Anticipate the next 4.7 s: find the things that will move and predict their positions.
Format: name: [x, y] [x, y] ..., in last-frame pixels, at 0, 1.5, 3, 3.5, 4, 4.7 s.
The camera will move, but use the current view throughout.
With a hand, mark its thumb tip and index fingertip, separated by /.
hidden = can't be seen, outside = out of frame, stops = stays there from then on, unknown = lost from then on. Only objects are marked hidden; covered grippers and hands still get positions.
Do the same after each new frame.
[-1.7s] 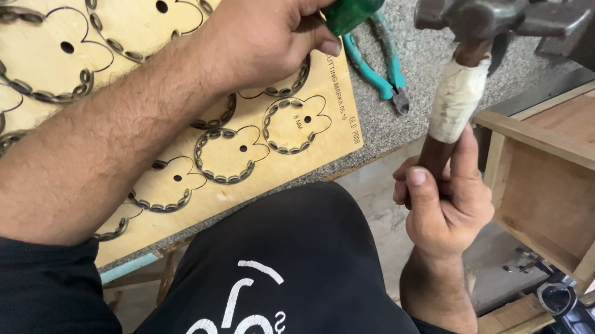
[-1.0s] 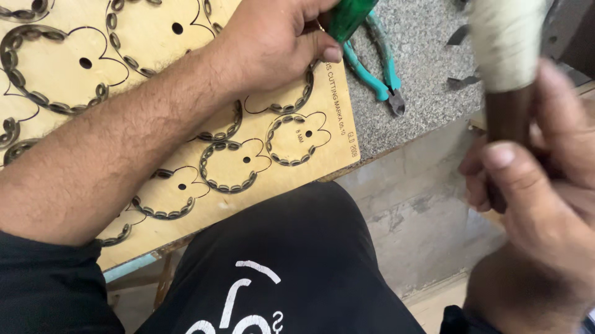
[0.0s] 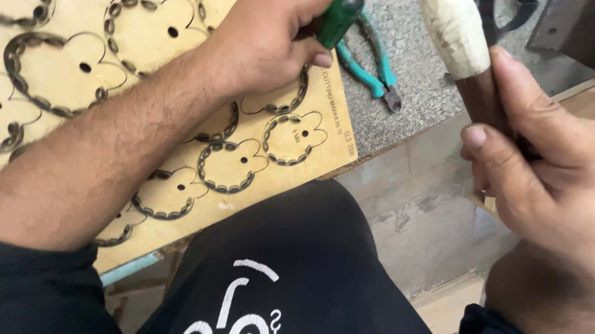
hammer with white-taped wooden handle: [457, 35] [438, 111] [424, 108] outside outside outside
green-handled screwdriver: [336, 26] [355, 57] [202, 12] outside outside outside
left hand: [331, 53]/[331, 28] [330, 70]/[367, 56] [218, 3]/outside unknown
right hand: [487, 133]/[503, 57] [425, 179]/[449, 137] [405, 175]/[435, 141] outside [381, 73]/[389, 31] [412, 79]/[412, 53]

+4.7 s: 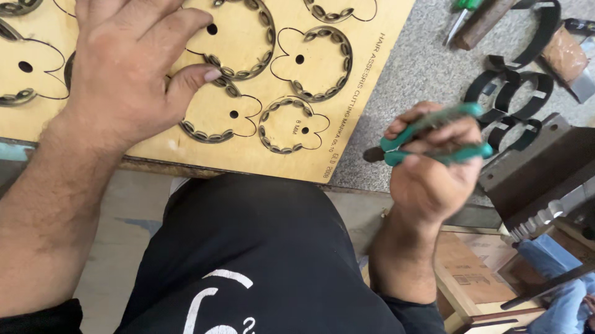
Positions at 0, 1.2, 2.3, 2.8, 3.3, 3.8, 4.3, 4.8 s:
teal-handled cutting pliers: [423, 139] [346, 83] [358, 98] [371, 94] [383, 102] [375, 104] [440, 136] [428, 130]
left hand: [198, 85]/[186, 39] [204, 97]/[185, 42] [201, 101]/[182, 52] [202, 103]/[183, 57] [203, 97]/[186, 52] [206, 99]/[188, 50] [222, 78]/[198, 21] [228, 53]/[216, 11]
right hand: [417, 159]/[436, 142] [379, 137]/[433, 60] [370, 128]/[410, 98] [389, 124]/[436, 73] [393, 135]/[437, 112] [374, 124]/[417, 85] [400, 129]/[435, 106] outside

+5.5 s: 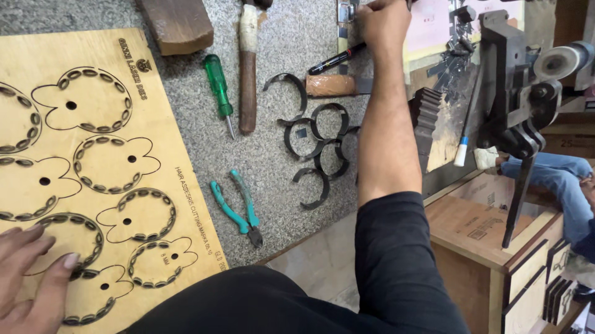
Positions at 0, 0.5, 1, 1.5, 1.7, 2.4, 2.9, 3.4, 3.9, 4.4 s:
small oval metal punch: hidden [281, 135] [202, 271] [196, 271] [190, 270] [186, 268] [192, 264] [211, 244] [180, 237] [180, 236]
left hand: [72, 265]/[49, 258] [127, 269]/[106, 262] [193, 285]/[185, 273] [183, 283]/[180, 272] [171, 273]/[178, 260] [167, 267]/[177, 265] [173, 265]/[185, 268] [126, 280]/[122, 272] [123, 276]/[114, 276] [122, 274]/[113, 274]
right hand: [361, 9]/[368, 7] [285, 132]/[291, 124] [206, 267]/[218, 254] [206, 270]/[211, 257] [208, 269]/[204, 258] [199, 271]/[198, 257] [195, 265]/[200, 256] [216, 247]/[217, 242] [191, 238]/[185, 233] [189, 236]/[183, 232]

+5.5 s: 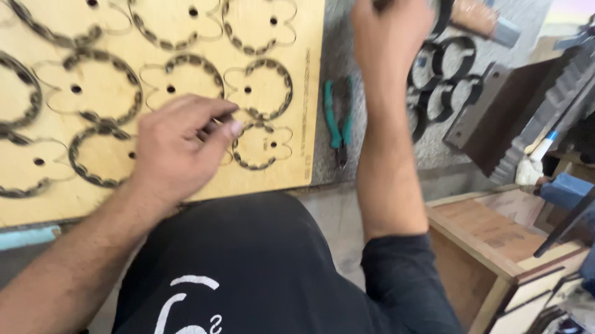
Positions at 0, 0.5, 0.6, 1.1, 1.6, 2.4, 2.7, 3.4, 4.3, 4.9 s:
hammer with white-taped wooden handle: hidden outside outside [426, 57] [369, 159] [362, 188] [409, 216] [368, 174] [370, 206] [390, 233]
green-handled screwdriver: hidden [250, 102] [243, 100] [232, 93] [283, 116] [289, 127] [291, 114] [298, 104] [301, 123] [301, 126]
left hand: [231, 126]/[231, 109] [258, 113]/[256, 102] [254, 113]/[250, 98] [248, 105]/[247, 85] [272, 117]/[290, 107] [282, 128]/[301, 119] [278, 118]/[292, 113] [272, 107]/[304, 97] [290, 123]/[313, 123] [286, 126]/[314, 120]
right hand: outside/[376, 4] [367, 31]/[389, 23] [372, 20]/[395, 9] [373, 134]/[386, 97] [339, 216]/[360, 189] [339, 229]/[366, 197] [364, 255]/[395, 219] [343, 228]/[351, 201] [344, 242]/[370, 211] [348, 245]/[382, 220]

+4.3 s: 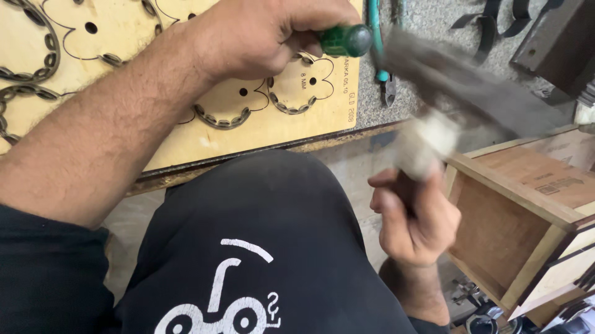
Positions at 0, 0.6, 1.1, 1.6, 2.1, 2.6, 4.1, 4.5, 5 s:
hammer with white-taped wooden handle: [428, 144] [461, 174] [430, 139] [480, 147] [401, 65] [458, 82] [452, 135] [428, 131] [414, 126]
green-handled screwdriver: [337, 42] [337, 45] [332, 35] outside outside outside [331, 11] [324, 34] [330, 35]
left hand: [322, 44]/[353, 39] [316, 48]/[355, 34] [308, 35]/[342, 29] outside outside/[222, 1] [231, 8]/outside [307, 30]/[341, 7] [309, 41]/[339, 24] [312, 42]/[342, 25]
right hand: [390, 189]/[430, 150] [399, 191]/[453, 158] [398, 193]/[438, 155] [418, 153]/[426, 138] [378, 50]/[377, 66] [380, 58]/[383, 70] [392, 175]/[394, 164] [380, 172]/[383, 152] [375, 170]/[378, 149]

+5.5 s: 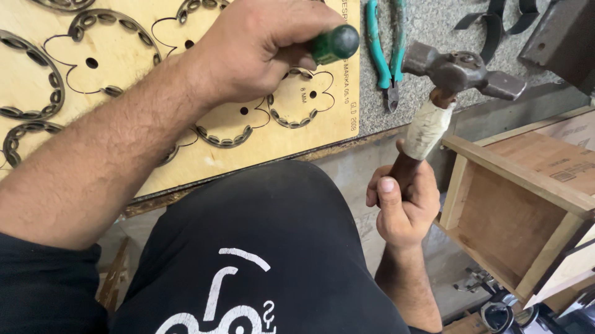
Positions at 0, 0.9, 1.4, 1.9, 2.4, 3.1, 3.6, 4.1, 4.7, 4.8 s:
hammer with white-taped wooden handle: [427, 130] [394, 137] [480, 202] [429, 150] [400, 129] [390, 133] [394, 135] [420, 58] outside outside
green-handled screwdriver: [328, 46] [322, 60] [326, 56] [328, 62] [326, 60] [325, 58] [323, 60] outside outside outside
teal-handled cutting pliers: [387, 58] [387, 58] [387, 58] [387, 58] [387, 58] [387, 58] [387, 58] [387, 58] [364, 41] [361, 42]
left hand: [313, 52]/[336, 40] [295, 60]/[339, 48] [302, 59]/[336, 46] [297, 60]/[342, 47] [298, 60]/[342, 50] [293, 69]/[340, 56] [294, 64]/[338, 50] outside outside [154, 7]/outside
right hand: [386, 179]/[398, 145] [391, 195]/[414, 168] [407, 197]/[432, 183] [401, 199]/[427, 168] [391, 192]/[424, 163] [386, 191]/[414, 167] [390, 194]/[420, 168] [395, 133]/[427, 102] [362, 75]/[376, 38] [363, 76]/[375, 46]

